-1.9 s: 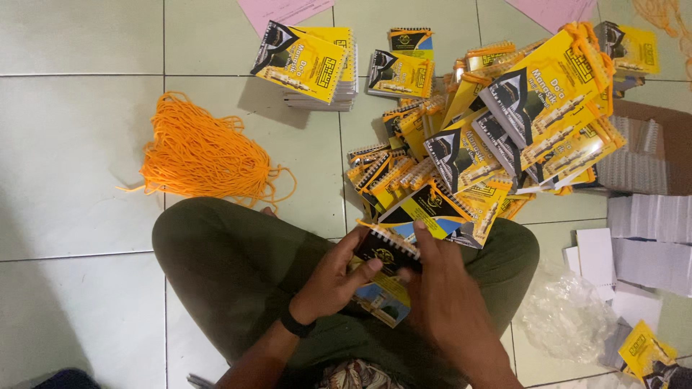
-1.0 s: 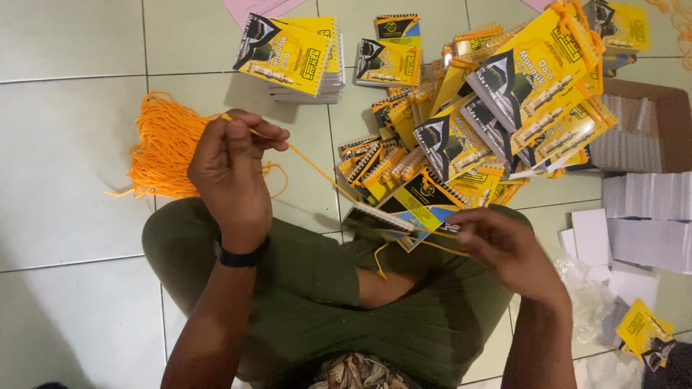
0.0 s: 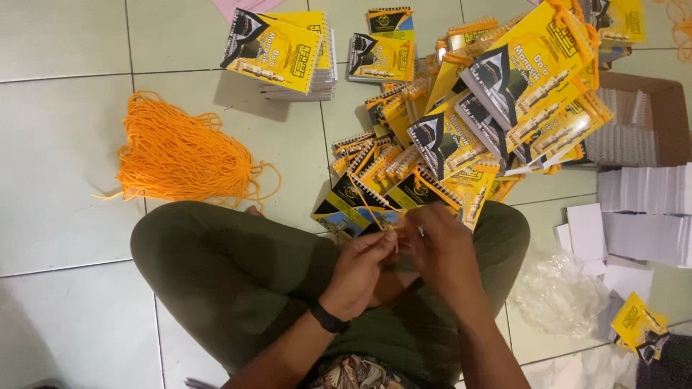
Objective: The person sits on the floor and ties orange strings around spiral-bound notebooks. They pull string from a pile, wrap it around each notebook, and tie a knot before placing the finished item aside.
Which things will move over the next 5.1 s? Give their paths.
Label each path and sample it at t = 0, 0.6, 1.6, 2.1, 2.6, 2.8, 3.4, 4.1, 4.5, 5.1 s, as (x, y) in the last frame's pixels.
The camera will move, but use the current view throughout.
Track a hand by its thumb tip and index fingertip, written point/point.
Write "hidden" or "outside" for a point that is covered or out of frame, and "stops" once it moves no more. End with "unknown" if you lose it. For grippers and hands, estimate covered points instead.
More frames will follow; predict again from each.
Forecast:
orange string: (385, 226) (391, 230) (395, 220) (390, 240) (377, 237) (377, 223) (373, 240) (377, 227) (379, 224) (382, 224)
left hand: (390, 235)/(396, 249) (373, 212)/(386, 216) (344, 178)/(360, 178) (377, 219)/(387, 226) (374, 231)/(373, 219) (373, 223)/(382, 234) (371, 236)/(367, 235) (379, 226)/(379, 214) (374, 226)/(385, 217) (386, 224)/(380, 215)
right hand: (406, 224)/(412, 223) (408, 257)/(406, 256) (453, 269)/(446, 271) (437, 254)/(427, 224) (383, 227)/(378, 227) (389, 217)/(389, 217) (385, 227)/(378, 231) (380, 225)/(379, 222) stops

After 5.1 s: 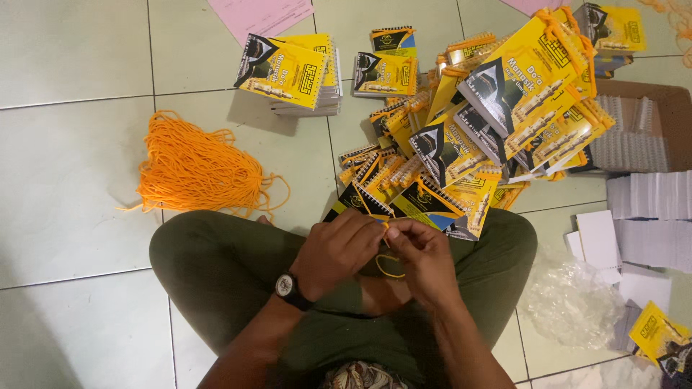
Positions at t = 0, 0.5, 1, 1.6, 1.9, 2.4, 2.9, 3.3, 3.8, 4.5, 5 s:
spiral notebook with black, blue and yellow cover: (355, 207) (355, 207) (355, 207) (355, 207) (355, 207) (323, 203) (345, 306) (359, 292) (374, 310) (403, 275) (412, 275)
orange string: (385, 229) (381, 230) (376, 233) (389, 253) (399, 237) (467, 225) (415, 305) (396, 255) (413, 287) (400, 244) (404, 248)
left hand: (388, 228)/(383, 220) (377, 224)/(374, 225) (374, 223)/(365, 229) (387, 255)/(380, 252) (368, 235)/(364, 212) (317, 176)/(317, 179) (351, 250)/(362, 244) (376, 256)/(379, 258) (383, 289)/(362, 283) (399, 259)/(399, 258) (407, 259)/(404, 248)
right hand: (388, 230)/(382, 228) (380, 233)/(384, 235) (381, 236)/(380, 235) (391, 240)/(389, 250) (424, 233)/(418, 240) (625, 270)/(620, 281) (448, 239)/(450, 245) (394, 237)/(395, 240) (408, 220)/(396, 203) (404, 256)/(406, 249) (416, 254)/(420, 251)

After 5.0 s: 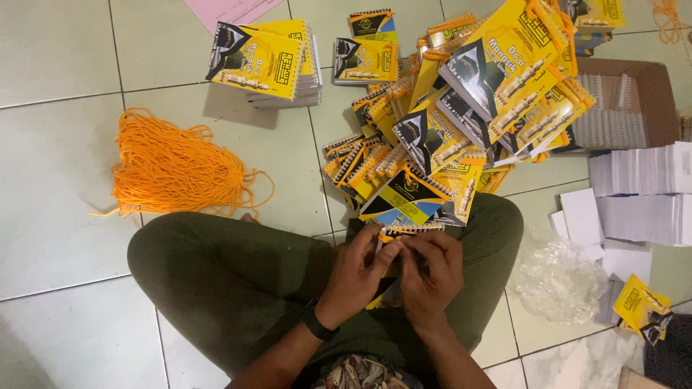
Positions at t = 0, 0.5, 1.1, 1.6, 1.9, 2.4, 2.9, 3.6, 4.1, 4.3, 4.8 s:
spiral notebook with black, blue and yellow cover: (400, 264) (394, 261) (396, 255) (391, 249) (392, 241) (386, 237) (351, 174) (352, 74) stops
orange string: (390, 237) (389, 235) (395, 230) (392, 227) (394, 223) (390, 220) (334, 140) (375, 63) stops
left hand: (394, 247)/(392, 236) (384, 238)/(378, 242) (379, 235)/(373, 218) (379, 229)/(379, 208) (384, 237)/(381, 210) (376, 233)/(379, 207) (276, 172)/(271, 173) (245, 169)/(245, 168) (272, 149)/(276, 146) (268, 144)/(273, 140) (233, 131)/(238, 129)
right hand: (404, 242)/(407, 239) (404, 244)/(403, 240) (394, 240)/(396, 240) (380, 245)/(382, 237) (380, 243)/(384, 241) (380, 254)/(378, 255) (364, 170)/(364, 165) (309, 150)/(310, 138) (294, 176)/(287, 158) (272, 178)/(268, 172) (310, 204)/(303, 196)

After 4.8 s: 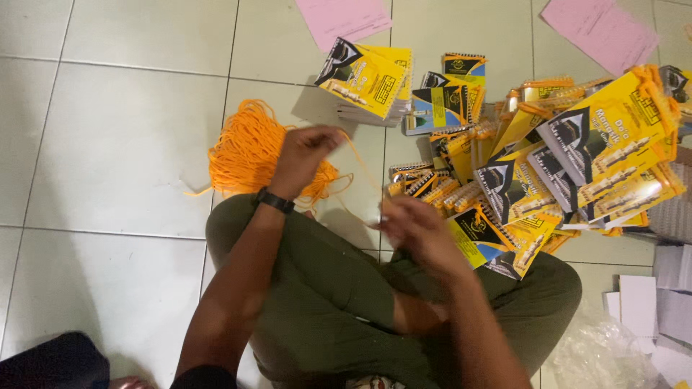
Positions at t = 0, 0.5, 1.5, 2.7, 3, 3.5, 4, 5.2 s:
spiral notebook with black, blue and yellow cover: (360, 78) (360, 78) (360, 78) (422, 272) (422, 272) (421, 270) (419, 269) (426, 265)
orange string: (368, 178) (440, 218) (585, 214) (506, 241) (489, 227) (480, 231) (476, 233) (484, 246)
left hand: (341, 138)/(346, 137) (372, 178)/(370, 184) (390, 165)/(391, 162) (420, 242)/(413, 226) (425, 243)/(419, 225) (420, 243)/(419, 226) (414, 240)/(405, 226) (413, 243)/(417, 222)
right hand: (395, 220)/(389, 212) (521, 262)/(512, 254) (620, 229)/(595, 226) (512, 246)/(516, 241) (488, 240)/(496, 236) (481, 239)/(489, 237) (479, 238)/(485, 236) (488, 254)/(497, 227)

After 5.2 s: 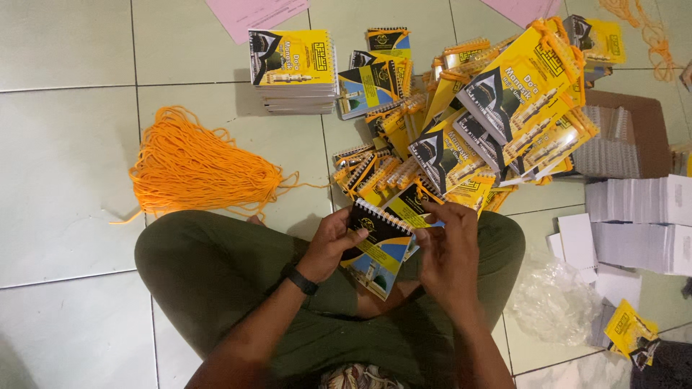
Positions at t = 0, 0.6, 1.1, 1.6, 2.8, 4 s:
spiral notebook with black, blue and yellow cover: (375, 249) (374, 246) (374, 245) (373, 245) (337, 214) (337, 214)
orange string: (419, 221) (413, 226) (404, 215) (383, 216) (362, 201) (370, 219)
left hand: (358, 230)/(360, 207) (358, 228)/(363, 209) (358, 228)/(357, 206) (363, 233)/(360, 208) (272, 99)/(295, 92) (374, 226)/(384, 228)
right hand: (425, 228)/(428, 201) (425, 226)/(421, 228) (403, 233)/(417, 195) (381, 238)/(393, 191) (492, 229)/(489, 218) (383, 233)/(378, 229)

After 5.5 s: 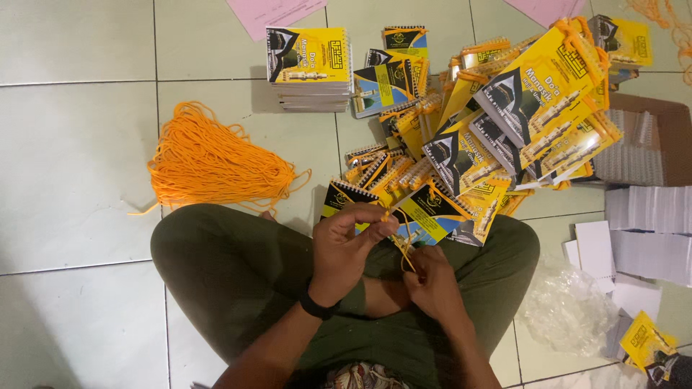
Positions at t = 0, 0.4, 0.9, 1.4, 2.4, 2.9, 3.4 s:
orange string: (398, 238) (400, 242) (398, 249) (391, 260) (375, 247) (383, 245) (380, 239)
left hand: (389, 226)/(392, 224) (393, 230)/(395, 230) (396, 247)/(399, 245) (397, 267)/(394, 268) (372, 250)/(360, 259) (380, 249)/(384, 234) (375, 243)/(383, 233)
right hand: (414, 274)/(424, 278) (414, 273)/(421, 279) (422, 264)/(418, 246) (395, 265)/(391, 263) (387, 244)/(382, 245) (388, 236)/(383, 238) (384, 240)/(377, 241)

